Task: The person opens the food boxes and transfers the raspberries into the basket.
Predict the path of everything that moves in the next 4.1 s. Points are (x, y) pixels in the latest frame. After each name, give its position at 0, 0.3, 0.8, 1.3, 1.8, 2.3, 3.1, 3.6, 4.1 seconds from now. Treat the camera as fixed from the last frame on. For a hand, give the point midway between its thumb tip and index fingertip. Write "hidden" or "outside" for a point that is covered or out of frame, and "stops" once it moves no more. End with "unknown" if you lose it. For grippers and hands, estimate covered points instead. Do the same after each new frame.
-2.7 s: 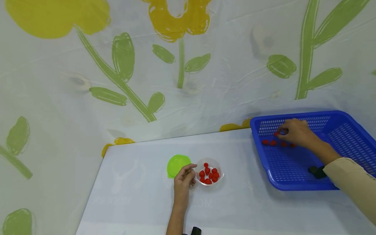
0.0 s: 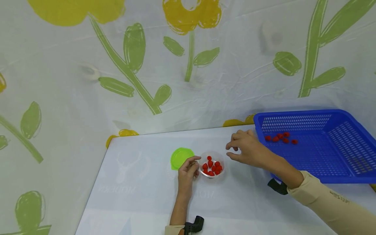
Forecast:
red raspberry: (209, 158) (209, 158) (209, 158) (209, 158) (208, 157) (215, 153) (252, 133) (268, 127) (271, 126)
right hand: (227, 155) (218, 162) (214, 163) (209, 160) (210, 158) (216, 156) (254, 139) (271, 130) (273, 128)

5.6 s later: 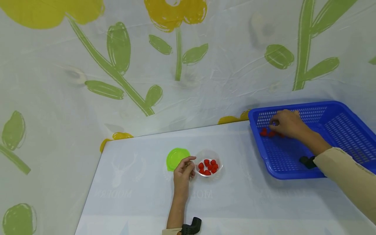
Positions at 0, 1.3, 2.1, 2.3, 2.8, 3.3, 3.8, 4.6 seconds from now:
red raspberry: (206, 163) (206, 163) (206, 163) (206, 163) (206, 162) (207, 159) (220, 152) (259, 129)
right hand: (269, 127) (221, 153) (207, 163) (207, 164) (207, 164) (209, 162) (222, 155) (261, 133)

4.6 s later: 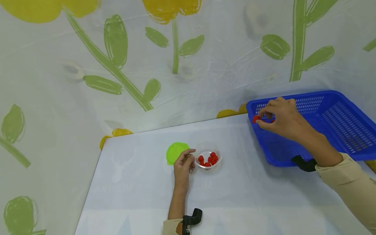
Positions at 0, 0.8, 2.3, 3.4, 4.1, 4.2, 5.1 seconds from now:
red raspberry: (256, 119) (268, 113) (269, 120) hidden (269, 120) stops
right hand: (258, 123) (270, 116) (271, 120) (254, 124) (228, 145) (225, 146) (201, 157)

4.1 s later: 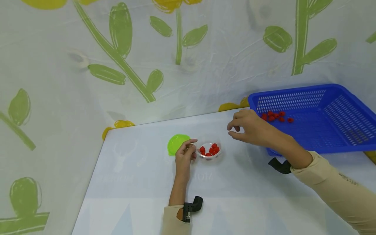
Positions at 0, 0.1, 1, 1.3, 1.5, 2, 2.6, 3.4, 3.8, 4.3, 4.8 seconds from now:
red raspberry: (202, 149) (202, 149) (202, 149) (202, 149) (202, 149) (203, 149) (215, 138) (268, 114) (284, 103) (292, 100) (290, 108)
right hand: (229, 135) (226, 137) (203, 149) (205, 150) (205, 151) (204, 151) (216, 140) (271, 116) (286, 106) (293, 103) (290, 109)

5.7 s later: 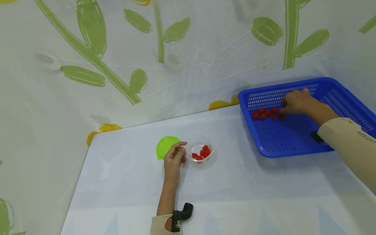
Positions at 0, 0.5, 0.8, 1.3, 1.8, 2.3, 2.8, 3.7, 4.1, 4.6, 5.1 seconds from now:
red raspberry: (203, 153) (203, 153) (203, 153) (203, 153) (203, 153) (203, 153) (203, 153) (200, 152) (199, 148) (212, 141) (239, 124)
right hand: (282, 110) (281, 105) (273, 106) (254, 121) (237, 135) (220, 146) (204, 148) (201, 154) (200, 151) (213, 143) (240, 128)

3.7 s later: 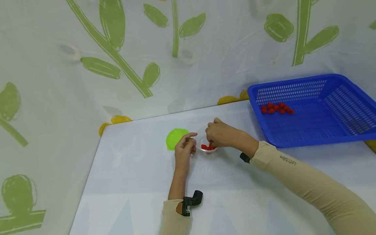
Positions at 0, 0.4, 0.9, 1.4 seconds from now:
red raspberry: (210, 144) (209, 140) (223, 133) (250, 116)
right hand: (212, 146) (210, 143) (224, 134) (252, 120)

